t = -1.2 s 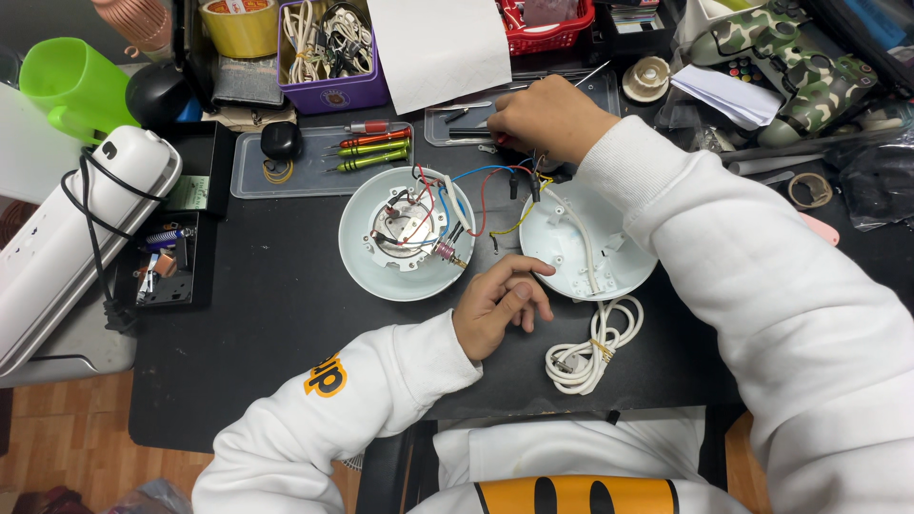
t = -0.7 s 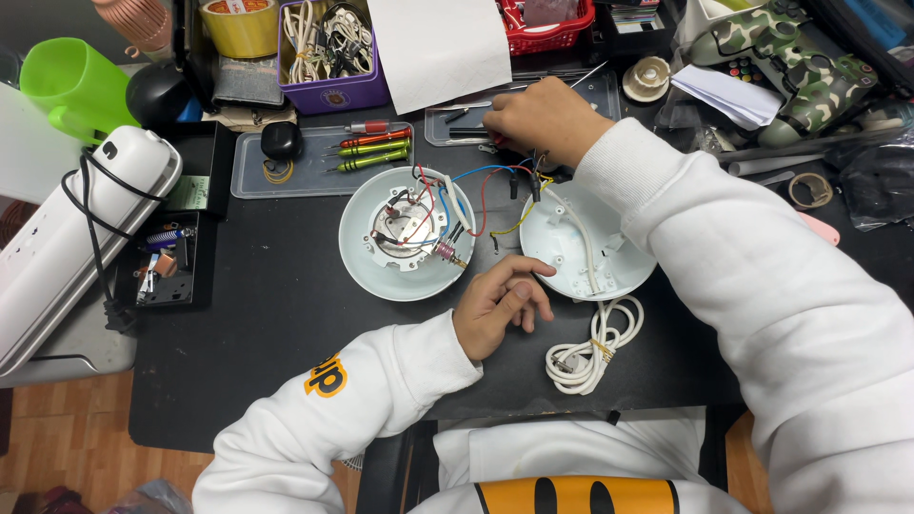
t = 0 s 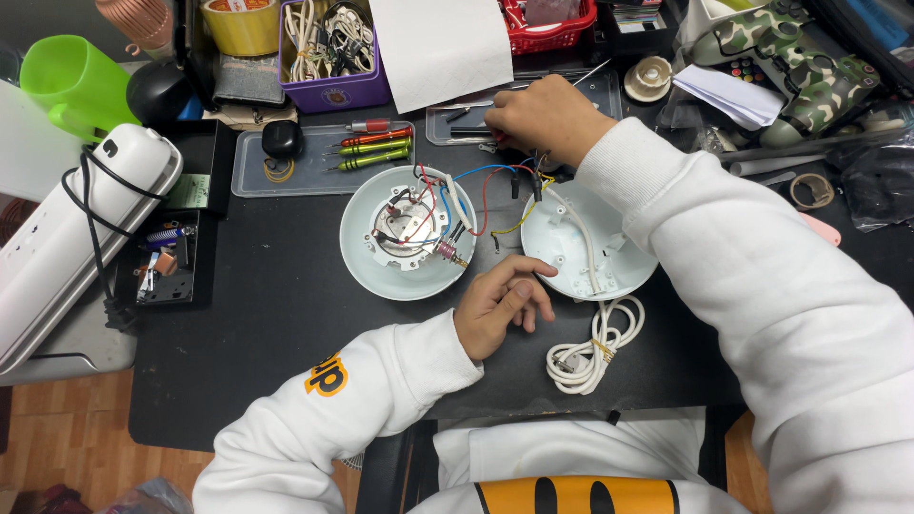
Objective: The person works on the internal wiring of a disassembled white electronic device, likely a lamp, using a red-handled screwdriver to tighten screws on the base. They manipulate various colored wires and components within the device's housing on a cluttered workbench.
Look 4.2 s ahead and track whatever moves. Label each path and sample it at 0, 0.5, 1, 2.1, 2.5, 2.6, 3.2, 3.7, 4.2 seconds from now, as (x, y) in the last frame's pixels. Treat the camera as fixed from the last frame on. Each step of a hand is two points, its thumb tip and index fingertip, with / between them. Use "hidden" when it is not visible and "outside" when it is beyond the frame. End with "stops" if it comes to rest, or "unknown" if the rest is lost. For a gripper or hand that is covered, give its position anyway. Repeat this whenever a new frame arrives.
red-handled screwdriver: (500, 138) (506, 131) (583, 146) (668, 207) (681, 204) (686, 203) (697, 196) (687, 200) (687, 202)
white round base cover with power cord: (590, 240) (590, 240) (590, 240) (601, 233) (613, 237) (618, 239) (622, 242) stops
left hand: (529, 283)/(553, 275) (530, 284)/(554, 279) (539, 290)/(556, 283) (571, 318)/(581, 318) (566, 311)/(575, 311) (561, 308)/(570, 305) (553, 295)/(555, 268) (568, 324)/(577, 308) (564, 312)/(571, 289)
right hand: (500, 141)/(505, 129) (507, 133)/(514, 122) (568, 151)/(568, 140) (652, 196)/(618, 167) (667, 199)/(627, 168) (677, 202)/(631, 170) (675, 191)/(642, 172) (661, 198)/(634, 177) (674, 205)/(637, 180)

